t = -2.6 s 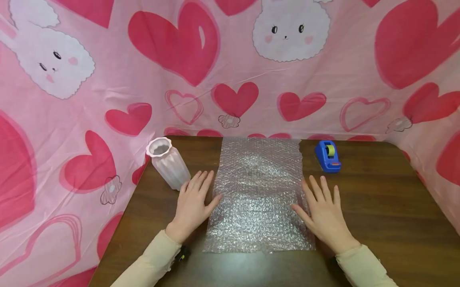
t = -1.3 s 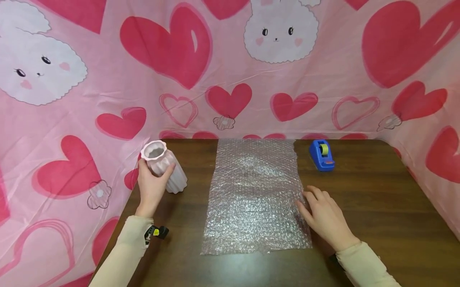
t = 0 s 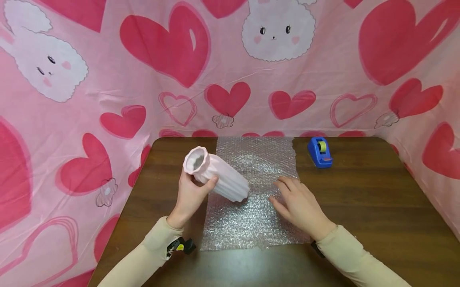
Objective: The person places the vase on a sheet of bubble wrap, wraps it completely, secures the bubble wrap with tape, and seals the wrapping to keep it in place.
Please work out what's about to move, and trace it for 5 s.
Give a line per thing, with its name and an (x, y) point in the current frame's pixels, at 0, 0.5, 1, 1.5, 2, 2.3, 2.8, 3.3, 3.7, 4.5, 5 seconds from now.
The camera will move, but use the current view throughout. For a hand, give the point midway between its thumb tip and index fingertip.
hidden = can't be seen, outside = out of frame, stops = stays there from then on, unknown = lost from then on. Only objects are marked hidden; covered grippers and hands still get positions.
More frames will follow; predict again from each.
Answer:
pink and white ribbed vase: (219, 175) (238, 187) (247, 190) (255, 202) (254, 215) (255, 219) (255, 220) (255, 220) (254, 219) stops
left hand: (207, 167) (227, 180) (223, 179) (229, 193) (250, 220) (250, 228) (249, 233) (250, 231) (252, 227) (251, 222) (252, 227)
right hand: (273, 193) (256, 197) (263, 200) (273, 207) (271, 219) (270, 222) (269, 222) (269, 223) (268, 222) (271, 245) (271, 241)

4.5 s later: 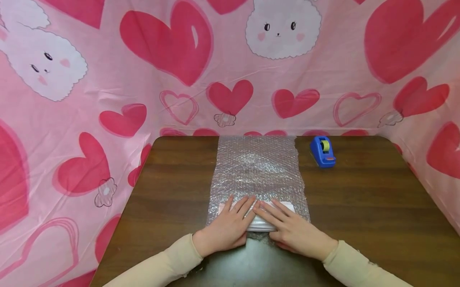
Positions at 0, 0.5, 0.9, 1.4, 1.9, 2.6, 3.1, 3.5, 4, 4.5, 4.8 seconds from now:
pink and white ribbed vase: (257, 216) (257, 216) (257, 214) (256, 212) (256, 210) (256, 211) (257, 207) (257, 206) (257, 206) (257, 203) (256, 202)
left hand: (254, 222) (254, 227) (253, 216) (253, 213) (261, 219) (259, 215) (259, 212) (259, 211) (259, 211) (260, 206) (258, 210)
right hand: (274, 245) (274, 242) (275, 236) (275, 231) (274, 226) (272, 224) (271, 220) (271, 215) (267, 211) (267, 206) (267, 205)

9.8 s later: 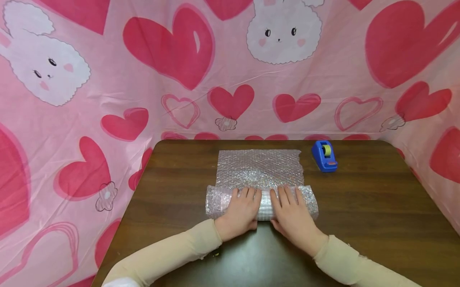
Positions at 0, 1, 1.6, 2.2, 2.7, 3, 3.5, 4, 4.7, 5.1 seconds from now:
right hand: (272, 208) (274, 212) (272, 209) (272, 203) (273, 218) (277, 212) (276, 211) (268, 215) (267, 210) (267, 208)

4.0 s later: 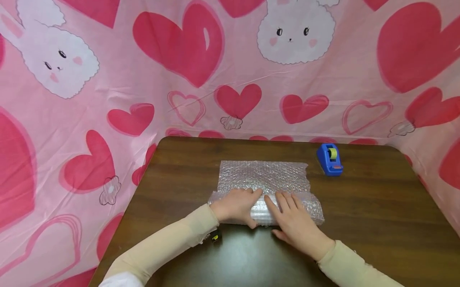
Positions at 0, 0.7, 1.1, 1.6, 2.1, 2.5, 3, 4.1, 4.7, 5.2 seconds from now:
pink and white ribbed vase: (262, 210) (263, 208) (263, 206) (262, 203) (263, 201) (262, 203) (262, 204) (262, 201) (263, 201) (263, 197)
left hand: (259, 213) (260, 211) (259, 208) (259, 203) (259, 204) (260, 205) (260, 206) (260, 205) (261, 204) (260, 201)
right hand: (270, 217) (270, 212) (269, 210) (270, 206) (269, 203) (268, 204) (269, 207) (272, 205) (273, 204) (273, 201)

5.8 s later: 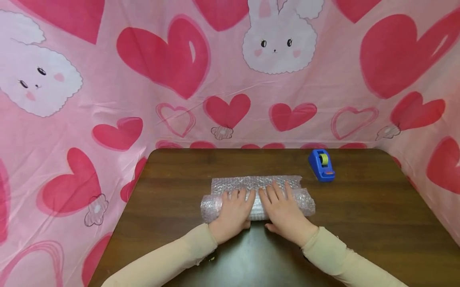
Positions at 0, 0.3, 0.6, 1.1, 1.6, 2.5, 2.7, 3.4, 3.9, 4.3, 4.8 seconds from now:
clear bubble wrap sheet: (257, 199) (257, 201) (258, 205) (258, 203) (258, 202) (257, 200) (257, 201) (259, 211) (258, 208) stops

